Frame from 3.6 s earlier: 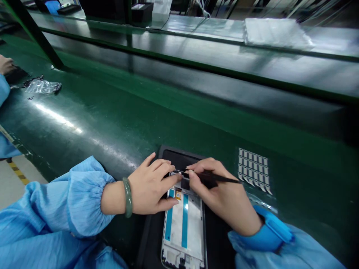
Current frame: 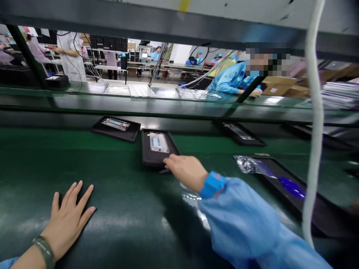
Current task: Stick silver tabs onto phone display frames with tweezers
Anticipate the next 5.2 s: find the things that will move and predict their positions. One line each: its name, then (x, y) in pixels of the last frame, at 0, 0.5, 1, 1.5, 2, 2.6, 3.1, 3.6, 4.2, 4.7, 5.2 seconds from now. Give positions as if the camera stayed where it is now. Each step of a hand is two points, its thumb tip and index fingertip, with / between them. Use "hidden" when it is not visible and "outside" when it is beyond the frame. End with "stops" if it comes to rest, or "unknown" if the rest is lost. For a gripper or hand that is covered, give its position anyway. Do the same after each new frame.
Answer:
black tweezers: hidden hidden (210, 167) (219, 171) (215, 170) (205, 173) (210, 171) (170, 182) (162, 184) (159, 192) (157, 195)
black tray with phone frame: (159, 146) (154, 172) (143, 232) (143, 232) (143, 232) (143, 232) (143, 232) (141, 235) (129, 232) (124, 228) (123, 228)
clear sheet of silver tabs: (191, 196) (191, 196) (191, 196) (191, 196) (187, 172) (182, 172) (178, 170) stops
left hand: (89, 207)/(92, 186) (104, 229)/(116, 205) (105, 235)/(116, 215) (106, 225)/(118, 202) (194, 228)/(193, 200) (200, 228)/(190, 200) (173, 227)/(172, 193) (121, 211)/(123, 186) (130, 217)/(127, 187) (129, 220)/(127, 193) (129, 221)/(127, 203)

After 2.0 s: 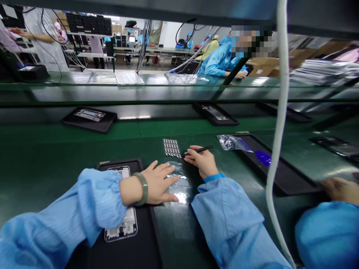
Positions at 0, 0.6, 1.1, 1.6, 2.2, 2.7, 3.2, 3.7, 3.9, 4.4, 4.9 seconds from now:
black tweezers: (200, 150) (190, 153) (193, 150) (154, 164) (147, 167) (144, 174) (143, 177) stops
black tray with phone frame: (126, 213) (126, 213) (126, 213) (125, 214) (110, 212) (104, 210) stops
clear sheet of silver tabs: (173, 154) (170, 155) (164, 153) stops
left hand: (178, 202)/(178, 178) (185, 202)/(177, 179) (159, 204)/(159, 175) (111, 197)/(112, 174) (119, 200)/(116, 174) (118, 203)/(115, 179) (117, 204)/(116, 188) (118, 203)/(116, 188) (118, 204)/(116, 188) (118, 203)/(116, 187) (117, 201)/(120, 185)
right hand: (189, 147)/(189, 146) (187, 147)/(185, 148) (185, 145)/(187, 147) (144, 164)/(151, 162) (135, 167)/(143, 165) (129, 175)/(138, 175) (127, 178)/(134, 179) stops

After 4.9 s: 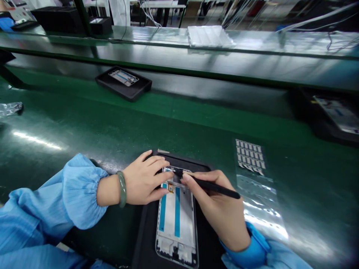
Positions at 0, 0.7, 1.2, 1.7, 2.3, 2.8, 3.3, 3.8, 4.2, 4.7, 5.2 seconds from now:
black tweezers: (211, 186) (208, 170) (209, 172) (210, 174) (209, 177) (210, 178) (205, 179) (290, 179) (283, 192) (275, 191) (253, 118)
black tray with phone frame: (177, 215) (177, 212) (178, 212) (178, 212) (177, 212) (177, 213) (177, 214) (178, 215) (178, 215) (180, 207) (181, 192)
clear sheet of silver tabs: (251, 164) (251, 164) (251, 164) (251, 164) (251, 164) (251, 164) (251, 164) (251, 164) (251, 164) (249, 163) (233, 109)
right hand: (186, 176)/(193, 179) (184, 166)/(192, 162) (186, 168)/(190, 168) (185, 169)/(189, 168) (185, 172)/(189, 171) (186, 172)/(190, 172) (184, 173)/(187, 174) (265, 162)/(248, 161) (262, 194)/(278, 189) (256, 189)/(257, 176) (239, 120)/(245, 113)

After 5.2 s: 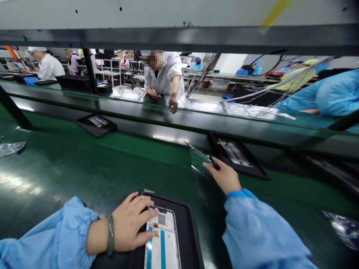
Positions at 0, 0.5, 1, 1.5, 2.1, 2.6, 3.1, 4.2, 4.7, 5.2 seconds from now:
black tweezers: (214, 163) (189, 138) (183, 133) (191, 140) (208, 159) (180, 196) (178, 200) (179, 199) (183, 198) (177, 199)
black tray with phone frame: (164, 238) (168, 222) (167, 219) (166, 216) (163, 241) (161, 253) hidden (161, 254) stops
clear sheet of silver tabs: (199, 155) (184, 141) (178, 137) hidden hidden hidden hidden hidden hidden hidden
right hand: (205, 164)/(208, 158) (184, 139)/(187, 136) (177, 137)/(179, 133) unknown

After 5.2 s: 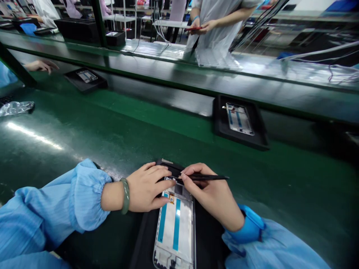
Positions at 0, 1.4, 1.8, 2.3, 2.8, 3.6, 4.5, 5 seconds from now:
black tweezers: (202, 177) (199, 173) (199, 173) (205, 179) (204, 182) (196, 171) (207, 170) (228, 142)
black tray with phone frame: (176, 223) (174, 222) (174, 222) (173, 222) (174, 222) (176, 223) (176, 225) (178, 204)
right hand: (182, 174)/(185, 176) (181, 173)/(183, 174) (181, 173)/(182, 173) (184, 175)/(188, 176) (181, 177)/(185, 177) (178, 171)/(179, 172) (189, 168)/(190, 170) (221, 141)/(220, 135)

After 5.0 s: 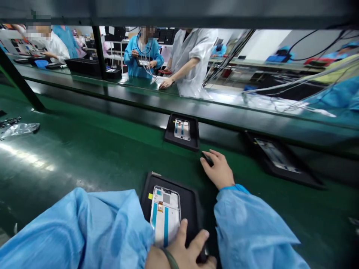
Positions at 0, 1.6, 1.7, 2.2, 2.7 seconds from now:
black tray with phone frame: (167, 215) (104, 106) stops
black tray with phone frame: (182, 130) (144, 216) (151, 217) (143, 201) (143, 201)
left hand: outside (151, 210)/(164, 182) (150, 216)/(165, 187) (136, 139)/(134, 130) (136, 136)/(134, 129)
right hand: (202, 158)/(201, 153) (159, 198)/(151, 183) (174, 173)/(170, 163) (217, 123)/(219, 119) (190, 121)/(191, 117)

